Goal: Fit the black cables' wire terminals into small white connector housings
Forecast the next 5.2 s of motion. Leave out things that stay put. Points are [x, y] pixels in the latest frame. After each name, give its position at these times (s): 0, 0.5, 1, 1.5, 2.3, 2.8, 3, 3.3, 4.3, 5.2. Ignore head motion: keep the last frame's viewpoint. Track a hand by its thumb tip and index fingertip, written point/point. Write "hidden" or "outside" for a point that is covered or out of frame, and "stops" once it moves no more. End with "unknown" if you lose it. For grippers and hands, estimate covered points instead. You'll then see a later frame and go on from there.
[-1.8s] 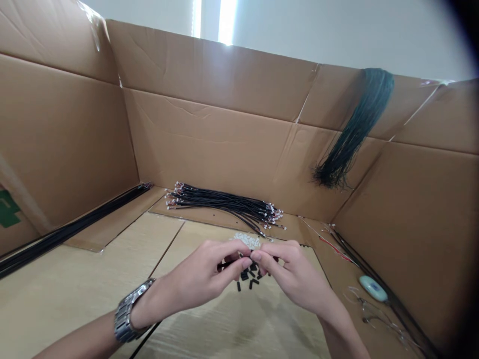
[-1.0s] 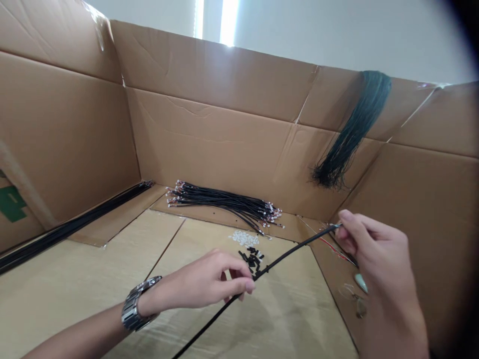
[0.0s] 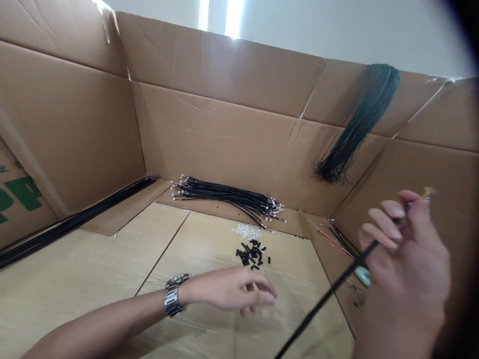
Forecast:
black cable with wire terminals: [337, 285] [353, 293] [297, 279] [257, 323] [258, 337] [258, 337] [260, 343] [260, 341] [261, 342] [269, 333]
small white connector housing: hidden hidden hidden hidden [220, 274] [231, 266] stops
right hand: [408, 199]/[398, 199] [366, 203]/[355, 206] [283, 206]/[270, 211] [232, 264]/[230, 267] [227, 281]/[225, 289] [231, 282]/[227, 299] [230, 282]/[226, 294] [232, 279]/[229, 288] [229, 280]/[229, 286] [241, 271]/[240, 275]

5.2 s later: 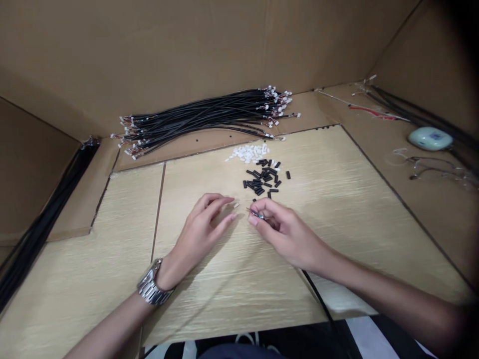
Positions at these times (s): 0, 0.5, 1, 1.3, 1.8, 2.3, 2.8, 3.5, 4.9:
black cable with wire terminals: [309, 280] [318, 277] [321, 286] [317, 286] [317, 290] [317, 291] [320, 291] [321, 293] [324, 297]
small white connector housing: [237, 205] [237, 211] [235, 224] [234, 232] [235, 236] [234, 234] [237, 236] [239, 235] [241, 239]
left hand: [234, 217]/[237, 204] [239, 210]/[240, 205] [236, 225]/[240, 218] [235, 231]/[239, 232] [236, 238]/[241, 236] [235, 239]/[237, 236] [237, 243]/[237, 236] [240, 243]/[239, 235] [243, 247]/[243, 237]
right hand: [248, 218]/[249, 221] [253, 209]/[250, 210] [250, 225]/[248, 226] [247, 235]/[246, 236] [247, 244]/[245, 240] [247, 237]/[248, 235] [247, 239]/[247, 236] [247, 238]/[247, 235] [246, 240]/[243, 235]

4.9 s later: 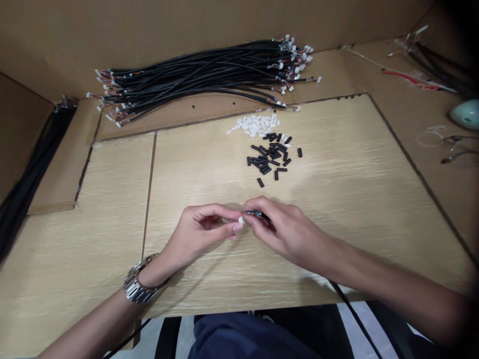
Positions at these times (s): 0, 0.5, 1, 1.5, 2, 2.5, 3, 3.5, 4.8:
black cable with wire terminals: [335, 287] [334, 286] [332, 285] [321, 279] [308, 272] [311, 275] [315, 282] [329, 295] [321, 301]
small white connector housing: [241, 220] [241, 219] [240, 219] [236, 220] [236, 224] [236, 223] [233, 223] [237, 232] [236, 234]
left hand: [243, 229]/[243, 219] [244, 232]/[244, 216] [244, 232]/[243, 219] [237, 226]/[243, 222] [238, 230]/[243, 225] [240, 230]/[239, 222] [236, 227]/[240, 224] [237, 231]/[239, 229] [237, 240]/[239, 248]
right hand: [246, 222]/[243, 216] [247, 221]/[244, 215] [246, 220]/[244, 216] [244, 213]/[242, 211] [242, 212]/[252, 221] [241, 212]/[248, 216] [236, 226]/[244, 222] [241, 227]/[245, 231] [249, 244]/[250, 241]

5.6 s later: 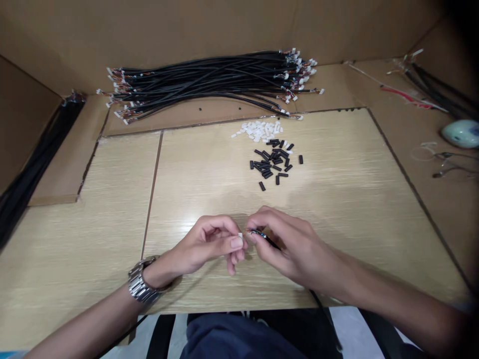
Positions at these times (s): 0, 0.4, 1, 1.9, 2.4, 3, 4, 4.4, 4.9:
black cable with wire terminals: [315, 297] [312, 294] [310, 295] [303, 294] [302, 293] [301, 293] [306, 303] stops

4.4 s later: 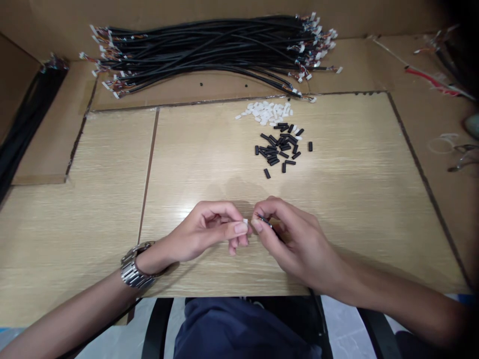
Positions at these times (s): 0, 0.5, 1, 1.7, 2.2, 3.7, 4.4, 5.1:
black cable with wire terminals: [313, 295] [312, 294] [301, 279] [301, 276] [301, 287] [308, 288] [304, 291] [303, 290]
small white connector housing: [245, 221] [247, 223] [244, 216] [244, 212] [239, 214] [244, 221] [241, 225] [243, 231]
left hand: [246, 228]/[246, 238] [250, 230]/[250, 239] [250, 234]/[246, 226] [241, 221]/[245, 213] [243, 225]/[247, 213] [246, 221]/[246, 228] [243, 224]/[240, 236] [244, 228]/[241, 238]
right hand: [255, 227]/[255, 225] [256, 227]/[250, 225] [251, 217]/[250, 220] [251, 209]/[252, 204] [248, 219]/[249, 220] [256, 229]/[255, 227] [260, 235]/[246, 240] [257, 238]/[250, 234]

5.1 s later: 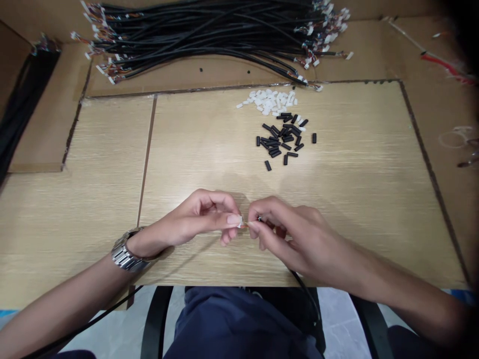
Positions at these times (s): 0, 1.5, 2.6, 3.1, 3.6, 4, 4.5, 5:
black cable with wire terminals: [299, 281] [289, 267] [287, 268] [281, 264] [281, 267] [281, 263] [280, 266] [283, 268]
small white connector housing: [240, 222] [238, 207] [239, 203] [235, 198] [233, 198] [235, 196] [237, 194] [240, 193]
left hand: [242, 219]/[238, 229] [241, 203]/[241, 213] [242, 203]/[243, 202] unknown
right hand: [255, 229]/[248, 225] [248, 208]/[253, 207] [244, 207]/[249, 206] [244, 202]/[250, 203] [246, 204]/[251, 202] [244, 207]/[249, 205] [243, 207]/[242, 207] [245, 207]/[246, 205]

